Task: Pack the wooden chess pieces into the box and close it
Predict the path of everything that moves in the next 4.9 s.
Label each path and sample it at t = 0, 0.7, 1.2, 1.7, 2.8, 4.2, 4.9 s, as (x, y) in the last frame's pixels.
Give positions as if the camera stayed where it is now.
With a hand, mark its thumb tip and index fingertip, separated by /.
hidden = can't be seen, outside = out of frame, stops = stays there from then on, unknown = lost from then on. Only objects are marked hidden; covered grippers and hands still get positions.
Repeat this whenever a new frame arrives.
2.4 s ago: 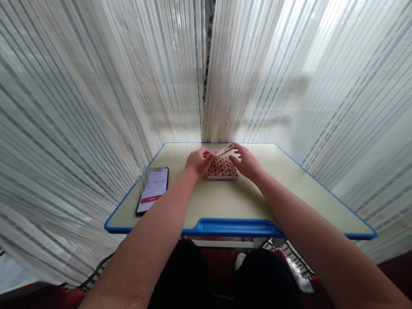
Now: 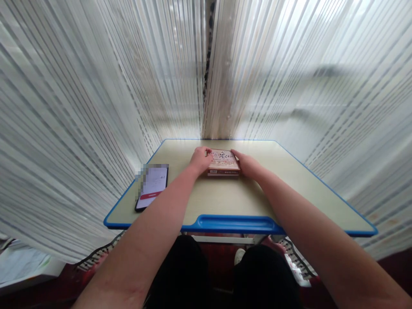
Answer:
left hand: (212, 154)/(211, 152) (212, 158)/(212, 156) (212, 159)/(211, 157) (213, 157)/(211, 151) (218, 162)/(216, 155) (217, 160)/(214, 153) (216, 158)/(216, 153)
right hand: (234, 163)/(231, 149) (235, 163)/(230, 151) (235, 163)/(230, 152) (229, 156)/(227, 150) (224, 163)/(224, 154) (233, 157)/(234, 151) (234, 156)/(231, 154)

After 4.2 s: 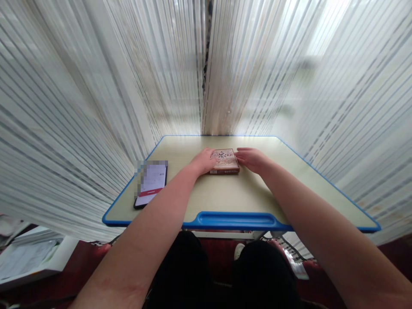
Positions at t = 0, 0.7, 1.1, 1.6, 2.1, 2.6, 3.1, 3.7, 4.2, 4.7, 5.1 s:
printed chess box lid: (224, 160) (224, 158) (224, 157) (223, 152) (223, 150) (222, 149) (225, 147) (223, 143) (220, 149) stops
box of wooden chess pieces: (225, 169) (224, 168) (225, 167) (223, 162) (224, 162) (222, 161) (225, 158) (223, 154) (220, 160) (224, 163) (224, 162)
left hand: (217, 157)/(214, 149) (216, 154)/(216, 150) (217, 154)/(216, 148) (214, 146)/(216, 148) (213, 146)/(216, 147) (213, 145)/(216, 145) (218, 150)/(220, 150) (216, 147)/(218, 146) (214, 144)/(219, 145) (211, 141)/(219, 145) (206, 137)/(218, 144)
right hand: (234, 153)/(235, 148) (234, 153)/(232, 150) (230, 155)/(225, 153) (232, 151)/(229, 146) (233, 149)/(230, 146) (234, 149)/(231, 147) (235, 146)/(232, 145) (230, 153)/(225, 150) (228, 160)/(222, 156) (230, 149)/(224, 152) (233, 144)/(227, 150)

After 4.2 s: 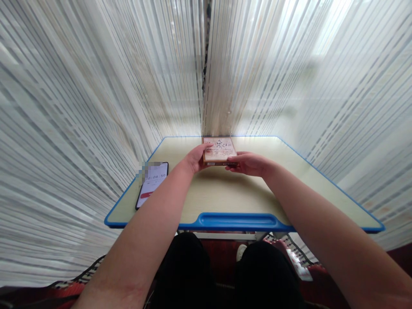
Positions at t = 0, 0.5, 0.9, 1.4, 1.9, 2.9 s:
left hand: (213, 145)/(219, 146) (211, 141)/(219, 145) (206, 137)/(218, 145) (210, 141)/(219, 141) (210, 144)/(217, 143) (211, 146)/(215, 146)
right hand: (228, 161)/(223, 157) (230, 150)/(224, 152) (233, 145)/(228, 150) (233, 147)/(229, 150) (232, 151)/(228, 151) (230, 153)/(229, 153)

